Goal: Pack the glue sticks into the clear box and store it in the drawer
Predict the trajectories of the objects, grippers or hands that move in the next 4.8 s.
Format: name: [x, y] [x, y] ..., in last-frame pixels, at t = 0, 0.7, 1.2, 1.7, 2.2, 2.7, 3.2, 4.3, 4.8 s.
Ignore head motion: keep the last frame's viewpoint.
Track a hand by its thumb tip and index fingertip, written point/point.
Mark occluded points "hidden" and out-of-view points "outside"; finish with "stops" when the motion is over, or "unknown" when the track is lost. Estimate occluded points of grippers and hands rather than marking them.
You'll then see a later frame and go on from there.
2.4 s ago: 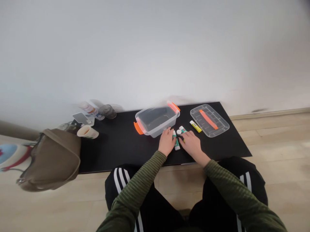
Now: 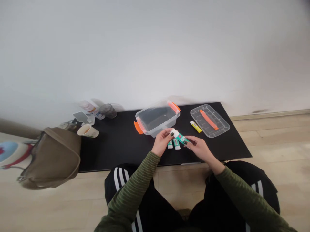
yellow glue stick: [196, 126] [196, 126] [196, 126] [196, 126] [194, 126] [188, 132] [183, 137] [183, 138] [180, 127]
green and white glue stick: [182, 139] [189, 139] [193, 132] [183, 134] stops
white glue cap: [173, 132] [180, 131] [188, 127] [178, 130] stops
yellow glue cap: hidden hidden hidden [179, 139] [176, 135] [173, 132] [174, 133] [176, 136] [179, 121]
left hand: [174, 133]/[174, 130] [178, 133]/[179, 129] [188, 144]/[192, 144] [179, 141]/[183, 138] [175, 137]/[177, 133] [172, 132]/[173, 130] [173, 133]/[173, 130] [177, 135]/[177, 133] [143, 119]/[139, 115]
right hand: [185, 143]/[182, 138] [189, 140]/[185, 138] [195, 137]/[193, 134] [186, 136]/[186, 134] [195, 130]/[197, 129] [189, 134]/[188, 131] [186, 140]/[183, 135] [185, 142]/[183, 137] [180, 133]/[181, 129]

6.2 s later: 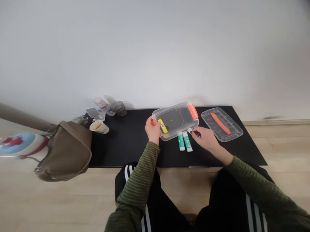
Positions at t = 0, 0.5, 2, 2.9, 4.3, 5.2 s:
green and white glue stick: [193, 133] [194, 136] [167, 125] stops
green and white glue stick: [187, 142] [187, 142] [187, 142] [188, 140] [171, 124] [185, 144]
white glue cap: [189, 130] [190, 131] [164, 119] stops
right hand: [194, 133]/[193, 135] [194, 137]/[196, 136] [177, 125]/[172, 124] [190, 143]/[190, 140] [174, 126]/[176, 124] [183, 141]/[185, 140]

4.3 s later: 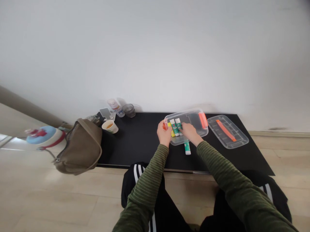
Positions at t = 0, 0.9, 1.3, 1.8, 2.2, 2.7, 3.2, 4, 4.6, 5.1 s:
clear plastic box with orange latches: [186, 126] [186, 127] [186, 128] [186, 128] [195, 135] [199, 141] stops
clear lid with orange handle: [227, 131] [227, 131] [227, 131] [227, 131] [227, 131] [227, 131] [227, 131] [230, 126] [248, 112] [204, 133]
green and white glue stick: [180, 127] [196, 144] stops
green and white glue stick: [187, 147] [188, 146] [188, 144] [216, 146] [200, 132] [197, 143] [208, 145] stops
left hand: [169, 128]/[167, 120] [170, 128]/[168, 120] [170, 128]/[168, 120] [171, 128]/[168, 121] [177, 133]/[176, 126] [179, 138]/[181, 131] [178, 137]/[179, 131] [178, 136]/[178, 130] [178, 135]/[178, 130] [177, 129]/[179, 131]
right hand: [181, 130]/[182, 128] [189, 144]/[190, 144] [187, 146]/[190, 144] [214, 145]/[216, 146] [199, 133]/[201, 131] [197, 144]/[197, 143] [212, 132]/[209, 131] [231, 140]/[229, 141] [273, 133]/[286, 134] [226, 126]/[224, 125]

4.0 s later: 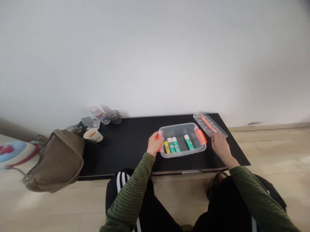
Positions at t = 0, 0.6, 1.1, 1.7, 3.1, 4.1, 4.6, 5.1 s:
clear lid with orange handle: [210, 125] [221, 111] [187, 133] [183, 138] stops
left hand: [162, 138]/[163, 133] [163, 138]/[163, 132] [161, 132]/[163, 134] [162, 131]/[164, 134] [164, 137]/[158, 131] [163, 137]/[157, 130] [164, 137]/[158, 130] [166, 137]/[163, 133]
right hand: [212, 138]/[210, 138] [240, 128]/[250, 128] [204, 125]/[204, 124] [193, 124]/[193, 123] [196, 134]/[198, 128] [197, 134]/[200, 126] [204, 142]/[205, 133] [188, 174]/[188, 175]

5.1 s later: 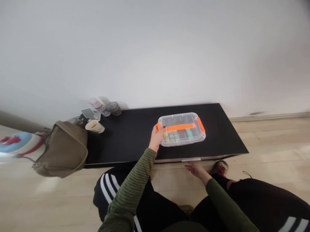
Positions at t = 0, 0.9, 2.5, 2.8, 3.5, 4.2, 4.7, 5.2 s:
clear plastic box with orange latches: [181, 131] [182, 134] [181, 190] [178, 182] [178, 175] stops
clear lid with orange handle: [181, 128] [182, 128] [181, 183] [177, 176] [177, 171] stops
white drawer: [191, 160] [194, 171] [200, 200] [200, 200] [197, 197] [192, 164] [190, 160] [193, 162]
left hand: [165, 127]/[163, 124] [165, 127]/[163, 124] [163, 172]/[160, 162] unknown
right hand: [188, 162]/[187, 163] [190, 179]/[191, 179] unknown

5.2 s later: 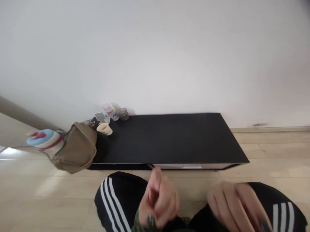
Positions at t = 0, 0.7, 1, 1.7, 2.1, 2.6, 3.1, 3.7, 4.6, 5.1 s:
clear plastic box with orange latches: [175, 172] [175, 172] [175, 172] [175, 172] [176, 178] [191, 197] [198, 178] [178, 137] [176, 132] [170, 127]
clear lid with orange handle: [175, 170] [175, 170] [175, 170] [175, 170] [176, 175] [189, 191] [196, 171] [178, 132] [177, 130] [209, 116]
white drawer: [192, 166] [192, 166] [192, 166] [194, 181] [197, 205] [197, 208] [196, 183] [189, 166] stops
left hand: [141, 214]/[160, 196] [177, 163]/[175, 152] [176, 170]/[174, 157] [174, 183]/[177, 174] [181, 210]/[187, 203] [192, 231]/[197, 224] [187, 189]/[190, 180] [162, 131]/[159, 133] [157, 127]/[159, 133] [149, 126]/[151, 132]
right hand: [201, 191]/[190, 174] [189, 169]/[187, 173] [192, 169]/[190, 170] [186, 191]/[188, 195] [189, 172]/[190, 173] [196, 184]/[201, 185] [213, 163]/[211, 157] [194, 132]/[193, 135] [192, 127]/[191, 123] [227, 118]/[237, 111]

